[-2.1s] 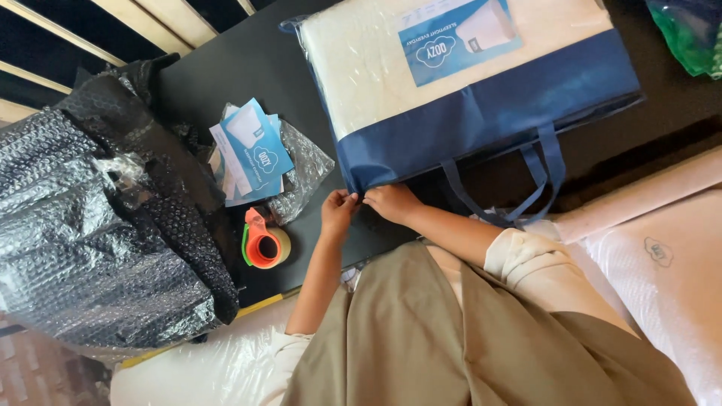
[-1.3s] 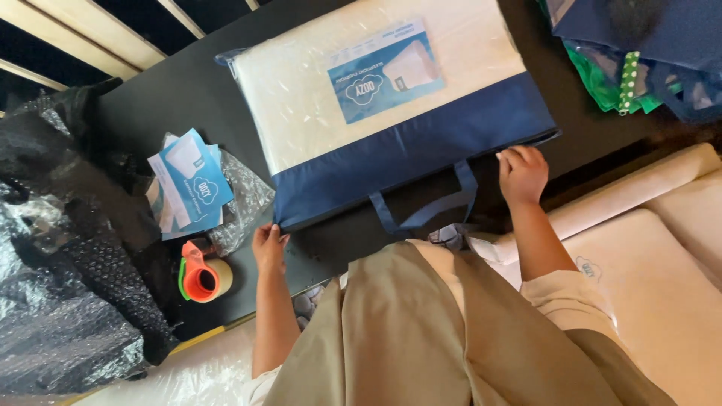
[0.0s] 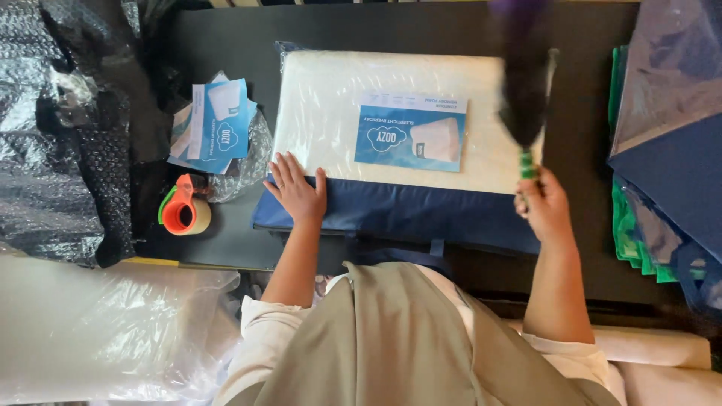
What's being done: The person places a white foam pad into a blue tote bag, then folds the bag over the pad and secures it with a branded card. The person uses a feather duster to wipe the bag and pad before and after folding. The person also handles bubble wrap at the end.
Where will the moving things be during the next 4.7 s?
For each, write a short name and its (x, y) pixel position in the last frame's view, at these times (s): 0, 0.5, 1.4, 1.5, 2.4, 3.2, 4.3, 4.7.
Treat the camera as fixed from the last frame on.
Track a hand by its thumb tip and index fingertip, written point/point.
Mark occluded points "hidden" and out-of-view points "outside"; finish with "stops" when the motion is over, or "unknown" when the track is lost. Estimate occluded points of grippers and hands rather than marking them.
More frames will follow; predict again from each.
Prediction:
feather duster with green handle: (523, 90) (398, 70) (337, 166) (353, 107) (387, 142) (421, 104) (497, 177) (500, 149)
right hand: (527, 179)/(530, 166) (445, 135)/(443, 117) (426, 168)/(423, 157) (433, 151)/(432, 138) (500, 184)/(496, 172) (498, 172)/(499, 161) (577, 238)/(572, 226) (582, 235)/(577, 220)

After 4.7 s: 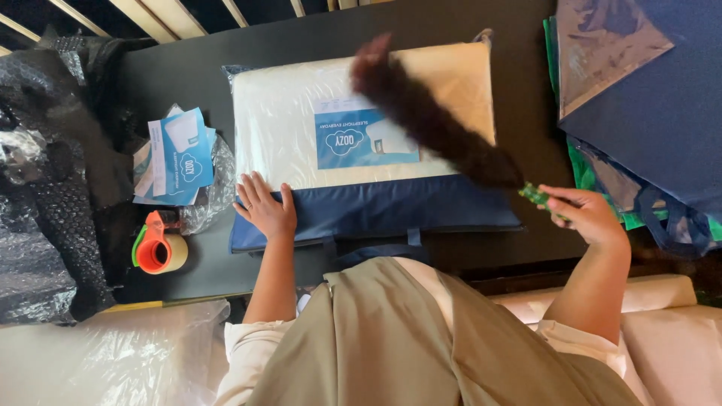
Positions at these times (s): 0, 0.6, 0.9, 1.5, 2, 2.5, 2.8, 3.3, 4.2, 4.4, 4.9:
blue tote bag with white foam pad inside: (367, 147) (367, 147) (368, 142) (378, 224) (357, 133) stops
feather duster with green handle: (447, 131) (618, 102) (582, 120) (582, 120) (582, 120) (582, 120) (598, 87) (264, 162) (265, 103) (220, 121) (244, 101)
left hand: (282, 184)/(253, 173) (261, 195)/(233, 190) (255, 210)/(242, 211) (119, 237)/(129, 210) (246, 206)/(236, 198) (242, 210)/(233, 199) (238, 209)/(229, 202) (290, 196)/(256, 176) (290, 201)/(257, 179) stops
right hand: (551, 201)/(544, 187) (584, 186)/(613, 171) (512, 191)/(508, 185) (623, 219)/(630, 176) (482, 183)/(497, 181) (586, 194)/(624, 187) (592, 188)/(605, 167) (419, 175)/(410, 164) (384, 142)/(380, 132) (380, 158)/(373, 146) (383, 156)/(383, 144)

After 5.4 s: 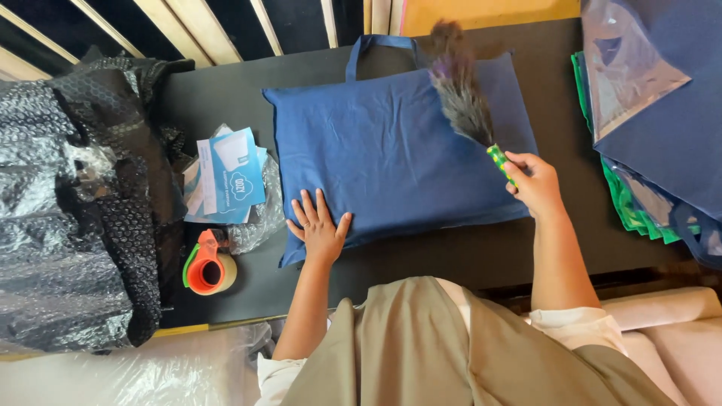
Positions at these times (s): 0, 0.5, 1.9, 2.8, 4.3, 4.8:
blue tote bag with white foam pad inside: (402, 152) (402, 152) (402, 152) (402, 152) (646, 124) (569, 129)
feather duster with green handle: (466, 104) (463, 104) (533, 121) (559, 128) (619, 231) (619, 231)
left hand: (348, 214)/(318, 192) (348, 214)/(317, 192) (345, 213)/(314, 192) (343, 213)/(313, 192) (528, 210)/(511, 177) (266, 217)/(256, 211)
right hand: (504, 165)/(506, 156) (508, 166)/(509, 157) (588, 206)/(586, 193) (591, 208)/(591, 198) (711, 166)/outside (615, 189)/(636, 171)

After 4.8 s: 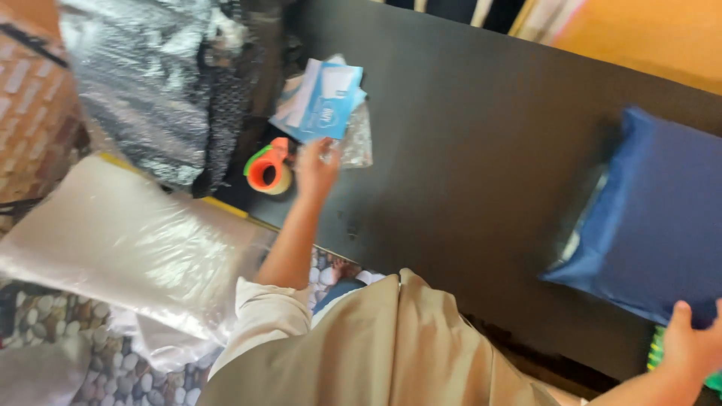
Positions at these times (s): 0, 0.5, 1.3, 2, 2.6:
blue tote bag with white foam pad inside: (671, 220) (545, 224) (545, 224) hidden hidden
black bubble wrap sheet: (158, 85) (159, 85) (139, 92) (137, 112) (130, 122)
crumpled clear plastic wad: (226, 36) (226, 36) (151, 45) (132, 54) (155, 60)
left hand: (334, 150)/(329, 140) (207, 139)/(184, 112) (102, 158)/(96, 139) (88, 169)/(96, 158) (63, 175)/(76, 165)
right hand: (683, 306)/(720, 301) (493, 201)/(505, 184) (467, 211)/(469, 198) (185, 123)/(159, 85) (175, 48)/(133, 31)

